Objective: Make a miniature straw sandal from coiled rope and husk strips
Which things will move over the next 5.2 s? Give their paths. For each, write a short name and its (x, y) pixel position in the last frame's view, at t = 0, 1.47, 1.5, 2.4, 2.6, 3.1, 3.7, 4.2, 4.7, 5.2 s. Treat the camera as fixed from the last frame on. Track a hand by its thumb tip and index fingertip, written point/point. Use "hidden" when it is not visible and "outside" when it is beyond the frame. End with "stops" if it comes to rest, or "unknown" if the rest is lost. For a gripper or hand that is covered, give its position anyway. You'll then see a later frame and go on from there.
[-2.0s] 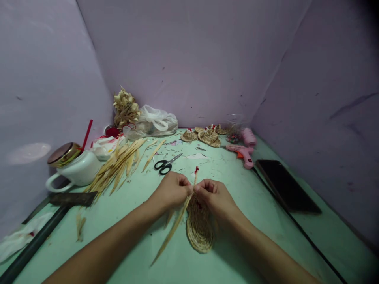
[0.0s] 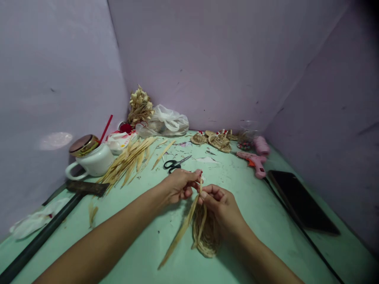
braided husk strand with red tip: (200, 191) (202, 190) (202, 190) (204, 190) (204, 193) (207, 189) (208, 187) (205, 191) (203, 191) (199, 192)
left hand: (203, 174)/(202, 184) (201, 191)/(198, 198) (201, 191)/(198, 198) (207, 190)/(203, 196) (204, 194)/(203, 200) (204, 194)/(204, 197) (212, 207)/(216, 207) (205, 194)/(204, 200) (203, 192)/(203, 196) (199, 192)/(197, 192)
right hand: (198, 191)/(201, 195) (206, 190)/(205, 195) (206, 190)/(205, 195) (205, 187)/(205, 191) (205, 193)/(207, 198) (208, 186)/(209, 190) (207, 187)/(210, 191) (203, 190)/(206, 194) (207, 192)/(206, 200) (204, 210)/(197, 210)

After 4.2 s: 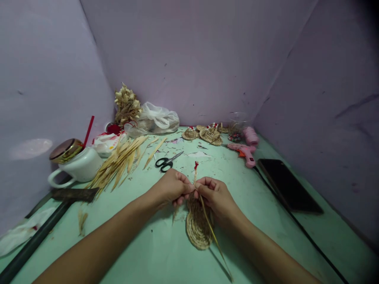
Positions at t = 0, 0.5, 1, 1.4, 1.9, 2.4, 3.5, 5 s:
left hand: (195, 190)/(194, 196) (194, 188)/(194, 192) (190, 188)/(188, 189) (197, 185)/(195, 191) (193, 189)/(193, 194) (199, 214)/(202, 204) (190, 190)/(190, 191) (200, 184)/(198, 189)
right hand: (193, 186)/(196, 190) (198, 187)/(197, 195) (196, 206)/(189, 206) (196, 182)/(197, 185) (197, 186)/(199, 190) (196, 186)/(199, 187) (193, 192)/(195, 198) (202, 173)/(197, 183)

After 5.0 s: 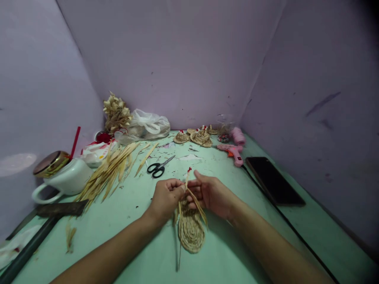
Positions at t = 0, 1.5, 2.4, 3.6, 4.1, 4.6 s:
braided husk strand with red tip: (186, 187) (179, 191) (183, 188) (174, 179) stops
left hand: (189, 188)/(187, 192) (179, 173)/(174, 184) (187, 192)/(184, 198) (174, 182)/(173, 187) (172, 178)/(171, 185) (177, 179)/(176, 188)
right hand: (190, 176)/(186, 186) (177, 191)/(180, 197) (180, 191)/(180, 191) (195, 179)/(205, 187) (198, 171)/(207, 179) unknown

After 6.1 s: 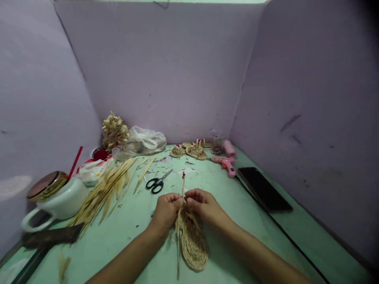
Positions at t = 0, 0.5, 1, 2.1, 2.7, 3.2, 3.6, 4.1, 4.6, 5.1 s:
braided husk strand with red tip: (183, 198) (186, 202) (185, 203) (176, 215) (181, 206) stops
left hand: (186, 200)/(182, 205) (187, 207)/(184, 208) (180, 208)/(180, 213) (176, 192)/(175, 198) (187, 204)/(185, 213) (188, 205)/(185, 217) (188, 205)/(185, 217) (185, 209)/(185, 218) (183, 208)/(184, 216) (183, 206)/(183, 212)
right hand: (187, 198)/(186, 195) (184, 205)/(190, 209) (185, 203)/(188, 207) (172, 217)/(179, 223) (178, 205)/(184, 212) (178, 206)/(183, 212) (178, 206)/(183, 210) (178, 209)/(183, 211) (181, 208)/(183, 206) (182, 207)/(184, 207)

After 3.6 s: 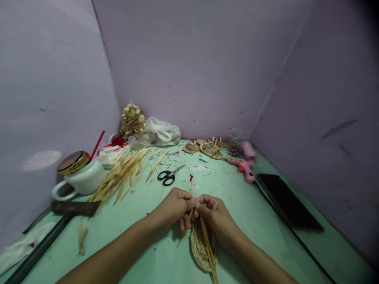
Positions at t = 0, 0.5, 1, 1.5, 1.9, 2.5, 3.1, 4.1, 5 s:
left hand: (201, 203)/(197, 214) (197, 206)/(197, 215) (195, 205)/(196, 213) (196, 203)/(195, 208) (191, 205)/(191, 205) (198, 197)/(193, 204) (194, 204)/(193, 208) (193, 202)/(194, 208) (151, 174)/(150, 175)
right hand: (191, 201)/(195, 207) (191, 204)/(196, 208) (194, 204)/(195, 202) (195, 203)/(196, 204) (195, 213)/(192, 219) (202, 194)/(202, 197) (196, 206)/(202, 213) (192, 202)/(197, 214) (198, 196)/(202, 207)

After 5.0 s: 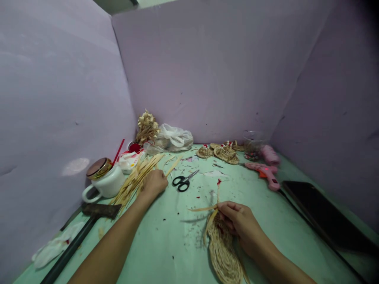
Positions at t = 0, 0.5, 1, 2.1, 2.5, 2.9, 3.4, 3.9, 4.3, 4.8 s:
flat pale husk strip: (170, 170) (180, 191) stops
long pale husk strip: hidden hidden hidden (176, 236) (177, 236) (195, 237) (230, 260) (241, 267) (257, 265) (260, 274)
left hand: (165, 179)/(165, 180) (159, 175)/(156, 179) unknown
right hand: (215, 203)/(221, 216) (216, 205)/(220, 217) (215, 205)/(218, 215) (215, 206)/(216, 218) (215, 207)/(216, 219) (215, 207)/(216, 215) (215, 207)/(215, 213) (215, 210)/(217, 217) (215, 207)/(215, 211) (215, 208)/(216, 212)

